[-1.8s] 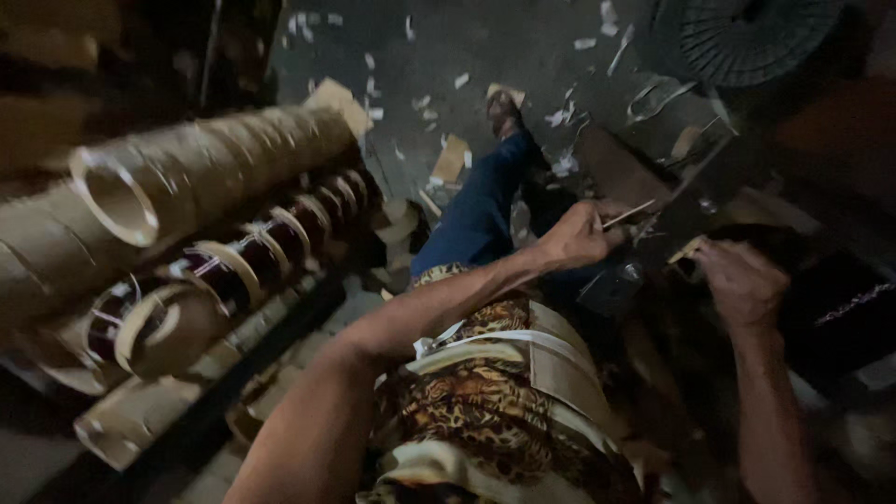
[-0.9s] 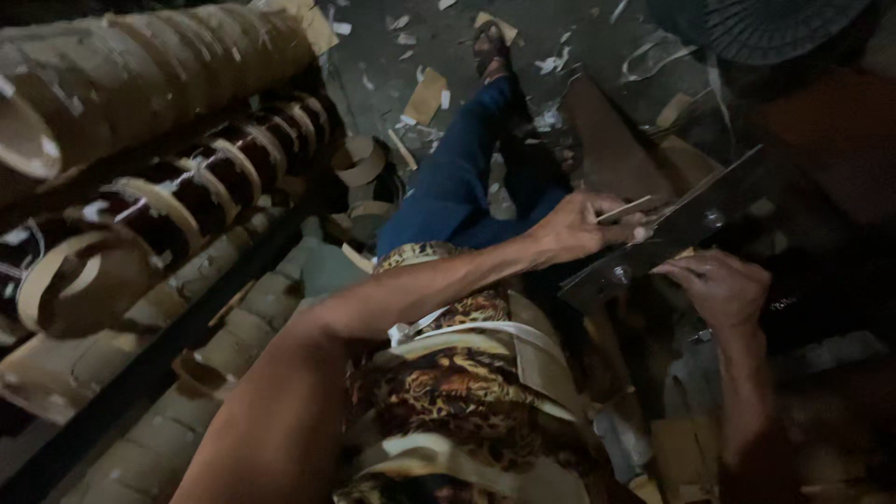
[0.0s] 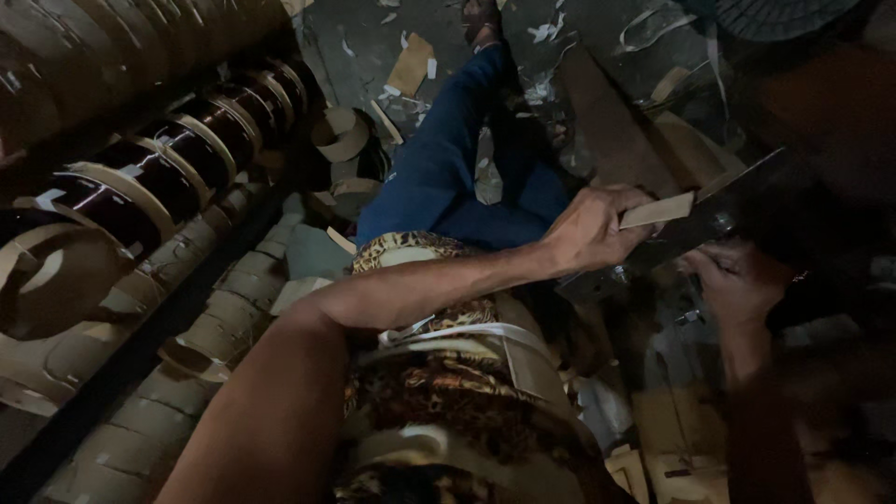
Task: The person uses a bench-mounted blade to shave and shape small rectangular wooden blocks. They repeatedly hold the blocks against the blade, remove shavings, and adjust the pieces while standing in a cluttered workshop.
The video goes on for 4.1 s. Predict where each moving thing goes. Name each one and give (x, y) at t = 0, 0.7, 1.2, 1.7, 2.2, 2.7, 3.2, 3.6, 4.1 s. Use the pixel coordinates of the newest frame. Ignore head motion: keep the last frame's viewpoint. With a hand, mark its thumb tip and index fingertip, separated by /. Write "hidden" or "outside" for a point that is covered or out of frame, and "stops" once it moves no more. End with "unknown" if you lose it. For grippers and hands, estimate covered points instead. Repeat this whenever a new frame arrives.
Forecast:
thin flat tan strip: (655, 211) (588, 179) (631, 154) (630, 138) (625, 145) (633, 152) (603, 152) (610, 162) (615, 143)
small rectangular tan block: (662, 235) (632, 190) (652, 171) hidden hidden hidden (622, 177) (613, 195) (629, 178)
left hand: (645, 227)/(651, 217) (612, 211)/(612, 195) (631, 185)/(656, 163) (614, 181)/(635, 160) (610, 184)/(646, 154) (627, 191)/(640, 172) (595, 188)/(610, 178) (590, 206)/(599, 197) (609, 185)/(619, 180)
right hand: (688, 247)/(688, 246) (676, 225)/(688, 215) (678, 208)/(694, 198) (656, 210)/(675, 179) (631, 183)/(661, 156) (636, 214)/(665, 216) (645, 211)/(664, 200) (671, 248)/(699, 232) (667, 233)/(675, 224)

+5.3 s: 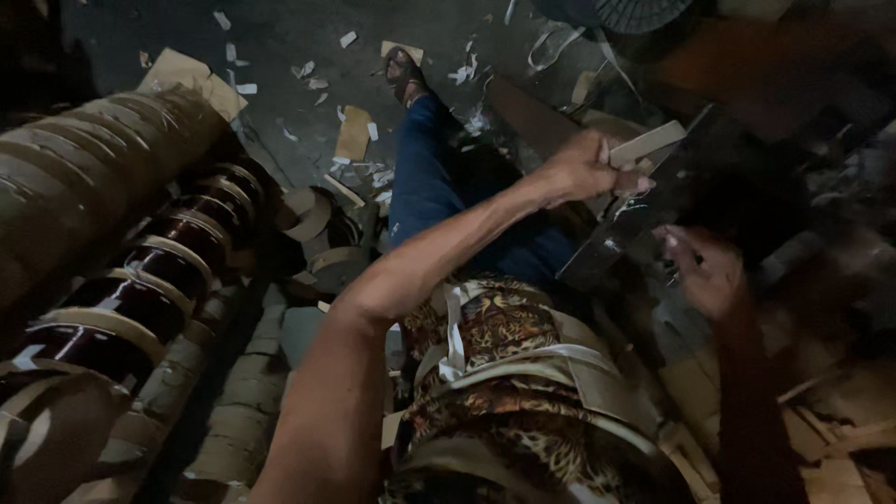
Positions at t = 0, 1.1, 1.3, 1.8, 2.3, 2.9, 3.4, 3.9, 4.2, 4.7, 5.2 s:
thin flat tan strip: (647, 143) (620, 177) (612, 193) (558, 177) (537, 173) (516, 126) (528, 151) (579, 160) (596, 168) (620, 183) (545, 146)
small rectangular tan block: (630, 179) (615, 195) (608, 198) (591, 205) (569, 200) (550, 168) (579, 180) (608, 173) (613, 186) (612, 198) (621, 182)
left hand: (650, 185)/(644, 173) (641, 198)/(620, 202) (628, 203)/(611, 206) (579, 198)/(556, 201) (562, 186)/(544, 196) (539, 153)/(532, 139) (550, 183)/(557, 167) (599, 192)/(596, 158) (595, 188)/(607, 164) (594, 199)/(614, 175) (566, 181)/(571, 171)
right hand: (671, 241)/(662, 231) (665, 231)/(656, 221) (679, 238)/(678, 226) (675, 250)/(667, 239) (688, 235)/(699, 220) (558, 182)/(555, 141) (596, 181)/(573, 158) (596, 183)/(588, 169) (591, 202)/(591, 177) (589, 200)/(588, 189) (607, 209)/(630, 147)

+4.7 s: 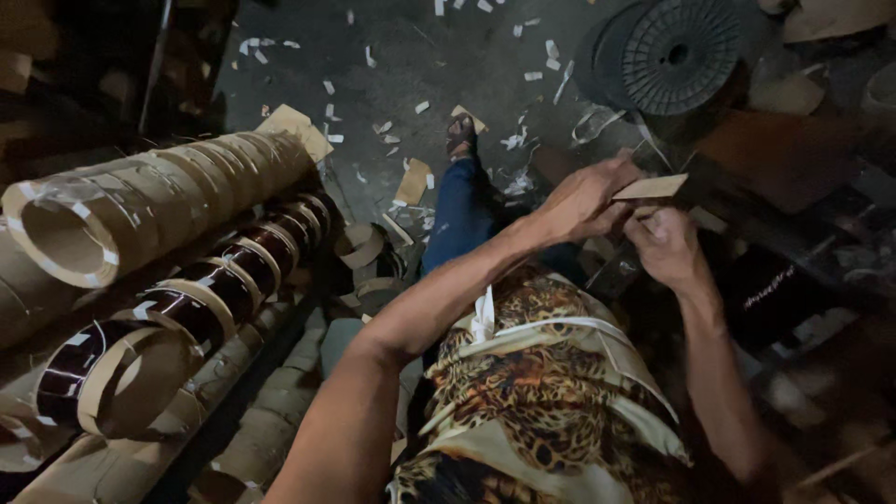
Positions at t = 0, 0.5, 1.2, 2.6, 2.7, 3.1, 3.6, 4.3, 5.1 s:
thin flat tan strip: (651, 188) (583, 159) (583, 154) (458, 128) (487, 108) (581, 199) (586, 191) (615, 205) (614, 192)
small rectangular tan block: (647, 211) (654, 194) (642, 194) (613, 229) (610, 231) (610, 227) (611, 224) (624, 240) (617, 228)
left hand: (626, 202)/(646, 181) (602, 190)/(607, 182) (596, 175)/(603, 190) (438, 119)/(444, 111) (452, 114)/(467, 106) (604, 220)/(602, 210) (606, 206)/(596, 207) (617, 229)/(623, 226) (618, 227)/(623, 217)
right hand: (626, 220)/(625, 211) (640, 215)/(663, 166) (633, 213)/(638, 168) (608, 250)/(628, 216) (605, 250)/(626, 218) (603, 249)/(626, 215) (572, 274)/(650, 261) (586, 287)/(623, 286) (596, 267)/(661, 267)

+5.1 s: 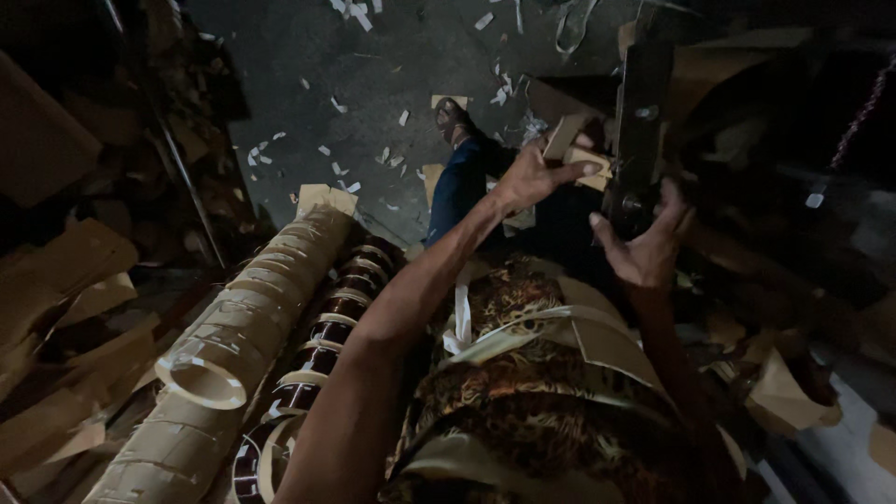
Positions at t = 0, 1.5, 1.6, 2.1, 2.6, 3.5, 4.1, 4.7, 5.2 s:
thin flat tan strip: (563, 137) (610, 108) (608, 112) (593, 115) (589, 126) (574, 137) (559, 136) (637, 174) (578, 123)
small rectangular tan block: (589, 168) (602, 162) (602, 164) (599, 163) (595, 181) (606, 188) (586, 176) stops
left hand: (588, 168)/(590, 152) (604, 158)/(581, 146) (605, 147)/(593, 142) (574, 155)/(579, 149) (595, 174)/(592, 157) (609, 182)/(602, 177) (582, 179)/(581, 160) (607, 197)/(613, 177) (592, 180)/(595, 153)
right hand: (592, 218)/(662, 177) (602, 195)/(655, 176) (595, 201)/(650, 181) (606, 191)/(656, 177) (608, 194)/(646, 179) (615, 201)/(652, 185) (583, 207)/(637, 187) (616, 219)/(656, 192) (655, 181)/(652, 169)

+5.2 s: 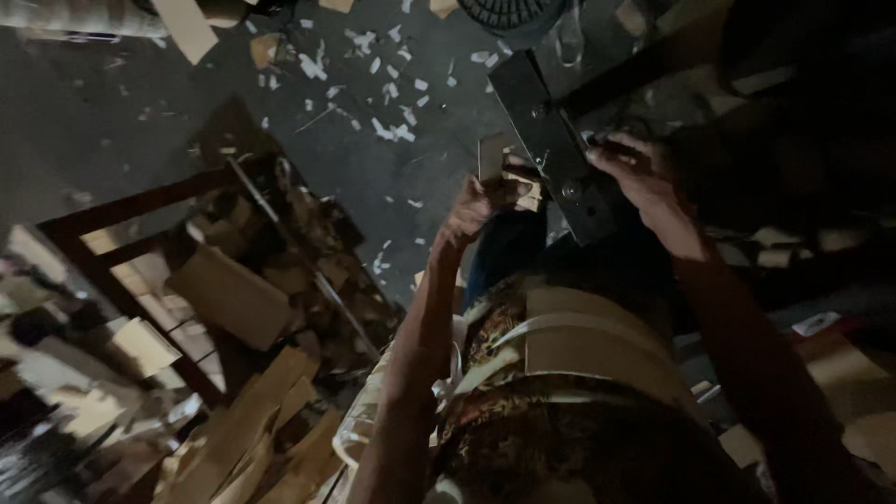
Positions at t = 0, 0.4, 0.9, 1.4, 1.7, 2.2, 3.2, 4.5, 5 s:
thin flat tan strip: (490, 157) (493, 158) (503, 153) (532, 168) (529, 170) (521, 136) (507, 139) (564, 128) (536, 132)
small rectangular tan block: (524, 192) (526, 195) (533, 186) (562, 186) (551, 190) (533, 182) (532, 183) (567, 181) hidden
left hand: (526, 192)/(523, 169) (488, 167)/(519, 167) (490, 164)/(515, 152) (542, 195)/(549, 186) (541, 199)/(536, 173) (531, 174)/(531, 168) (531, 183)/(526, 150) (556, 162)/(549, 150) (549, 183)/(539, 190)
right hand: (599, 161)/(599, 149) (589, 160)/(587, 143) (590, 160)/(594, 142) (610, 171)/(604, 157) (628, 167)/(620, 148) (539, 209)/(576, 158) (541, 203)/(575, 180) (571, 204)/(601, 174) (572, 201)/(599, 192)

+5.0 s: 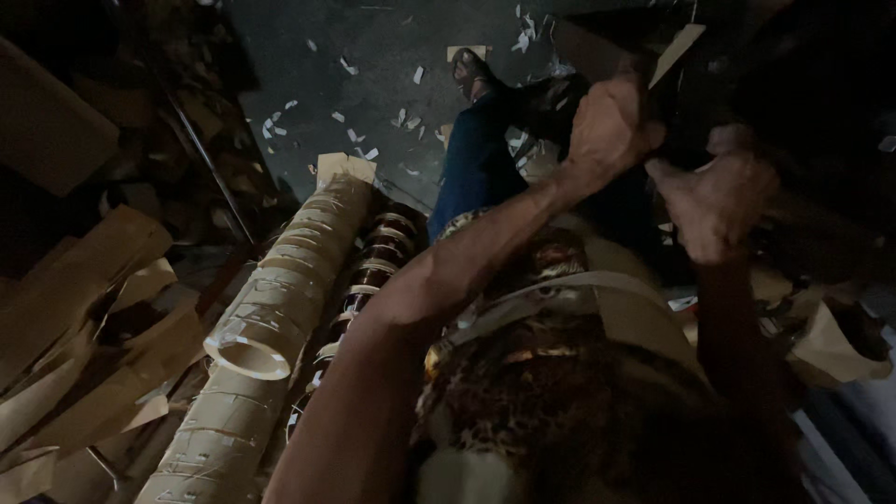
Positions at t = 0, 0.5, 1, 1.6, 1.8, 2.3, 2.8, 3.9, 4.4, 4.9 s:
thin flat tan strip: (675, 53) (608, 86) (601, 92) (603, 88) (595, 82) (603, 76) (600, 80) (599, 89) (592, 91) (622, 94)
small rectangular tan block: hidden hidden hidden (636, 123) (632, 118) (640, 113) (635, 116) (639, 125) (643, 123) (658, 122)
left hand: (652, 126)/(632, 130) (636, 127)/(620, 94) (644, 125)/(615, 101) (654, 132)/(608, 99) (648, 131)/(605, 103) (650, 120)/(604, 98) (654, 124)/(604, 101) (639, 130)/(609, 106) (642, 129)/(636, 123) (649, 124)/(628, 108)
right hand: (662, 158)/(706, 160) (648, 167)/(708, 139) (645, 174)/(693, 153) (663, 177)/(675, 154) (668, 170)/(698, 142) (668, 177)/(692, 150) (672, 169)/(694, 141) (646, 174)/(708, 135) (668, 163)/(722, 122) (668, 170)/(724, 129)

